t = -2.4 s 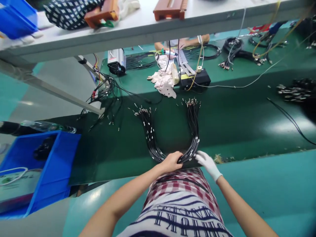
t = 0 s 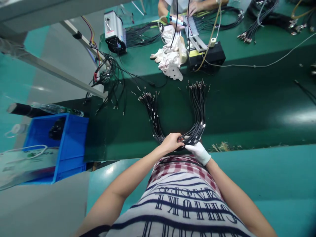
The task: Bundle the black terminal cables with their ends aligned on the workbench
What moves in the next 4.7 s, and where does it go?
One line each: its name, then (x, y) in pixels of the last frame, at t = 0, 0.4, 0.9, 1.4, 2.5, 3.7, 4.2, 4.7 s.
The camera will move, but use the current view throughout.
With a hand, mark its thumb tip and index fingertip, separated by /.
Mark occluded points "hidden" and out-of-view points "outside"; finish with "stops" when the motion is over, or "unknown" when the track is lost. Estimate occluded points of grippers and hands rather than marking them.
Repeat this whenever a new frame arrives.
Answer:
large bundle of black terminal cables: (183, 143) (182, 142) (181, 142) (182, 142) (181, 146) (180, 147) (182, 150) (182, 150)
small bundle of black terminal cables: hidden hidden hidden hidden (178, 134) (164, 122) (141, 91) (161, 155)
left hand: (183, 145)/(183, 142) (182, 141)/(180, 141) (181, 138)/(178, 139) (188, 141)/(184, 140) (182, 139)/(180, 137) (173, 124)/(161, 128) (155, 98)/(141, 112) (161, 157)/(156, 167)
right hand: (186, 146)/(184, 137) (186, 145)/(183, 138) (186, 144)/(186, 140) (184, 144)/(183, 138) (185, 144)/(186, 138) (198, 135)/(195, 140) (204, 143)/(204, 148) (194, 120)/(187, 125)

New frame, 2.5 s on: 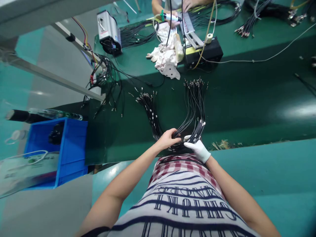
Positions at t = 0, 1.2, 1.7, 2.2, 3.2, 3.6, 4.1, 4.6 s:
small bundle of black terminal cables: (177, 134) (162, 122) (134, 94) (160, 156) (189, 125) (197, 135) (197, 129) (197, 135)
left hand: (181, 139)/(180, 137) (171, 124)/(159, 129) (149, 100)/(136, 115) (160, 159)/(155, 168) (179, 86)/(186, 82) (194, 84)/(209, 87) (190, 83)/(203, 81) (187, 89)/(199, 72)
right hand: (185, 144)/(185, 138) (197, 135)/(195, 139) (204, 142)/(204, 146) (193, 120)/(186, 124) (170, 110)/(172, 117) (203, 33)/outside (178, 77)/(178, 76) (181, 83)/(182, 82)

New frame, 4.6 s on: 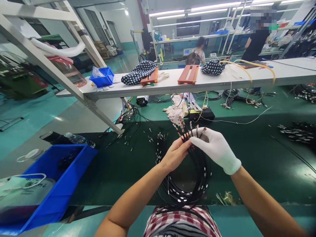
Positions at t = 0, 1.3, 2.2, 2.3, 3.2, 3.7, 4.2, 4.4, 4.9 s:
small bundle of black terminal cables: (198, 165) (198, 166) (198, 169) (198, 169) (198, 168) (199, 168) (199, 170) stops
left hand: (194, 140)/(198, 133) (190, 139)/(194, 138) (194, 143)/(200, 142) (192, 143)/(198, 141) (194, 142)/(194, 144) (199, 146)/(197, 145) (198, 145)/(196, 145) (199, 146)/(197, 145) (198, 143)/(194, 140)

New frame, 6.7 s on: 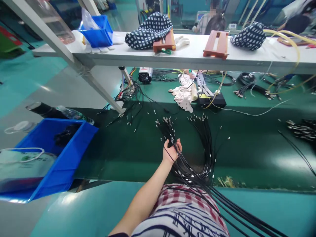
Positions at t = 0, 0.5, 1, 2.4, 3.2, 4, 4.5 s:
small bundle of black terminal cables: (210, 190) (232, 197) outside outside outside outside outside
left hand: (170, 140)/(180, 139) (171, 129)/(177, 129) (248, 147)/(248, 156) (296, 173)/(288, 176) (289, 159)/(279, 163) (291, 139)/(273, 139) outside/(299, 155)

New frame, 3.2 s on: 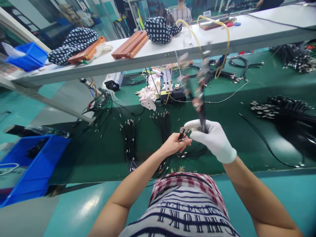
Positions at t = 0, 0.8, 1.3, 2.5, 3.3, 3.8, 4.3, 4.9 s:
small bundle of black terminal cables: (198, 153) (204, 155) (203, 151) (211, 168) (236, 169) (224, 173) (221, 174) (227, 174)
single black terminal cable: (272, 151) (272, 151) (272, 151) (272, 151) (272, 151) (272, 151) (272, 151) (309, 134)
left hand: (192, 142)/(188, 147) (165, 123)/(167, 125) (173, 120)/(169, 136) (210, 137)/(197, 136) (229, 102)/(219, 98) (249, 137)/(240, 123) (212, 144)/(212, 137) (190, 144)/(188, 139)
right hand: (188, 131)/(186, 126) (209, 121)/(204, 128) (193, 126)/(194, 132) (193, 120)/(174, 123) unknown

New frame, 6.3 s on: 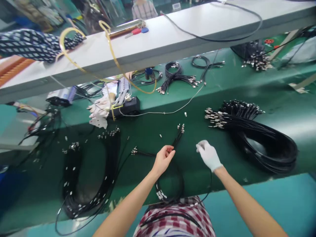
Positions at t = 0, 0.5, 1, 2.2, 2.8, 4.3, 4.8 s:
large bundle of black terminal cables: (85, 208) (85, 208) (85, 208) (85, 208) (85, 208) (93, 205) (87, 209)
single black terminal cable: (211, 181) (161, 218) outside outside (200, 199) hidden (153, 181)
left hand: (174, 149)/(173, 149) (164, 176)/(164, 179) (149, 216)/(151, 204) (141, 229)/(144, 211) (161, 167)/(161, 166) (83, 222)/(85, 203) (90, 214)/(89, 209)
right hand: (198, 145)/(199, 147) (181, 176)/(179, 181) (146, 186)/(155, 198) (140, 192)/(149, 205) (195, 160)/(195, 157) (134, 157)/(139, 152) (100, 168)/(107, 157)

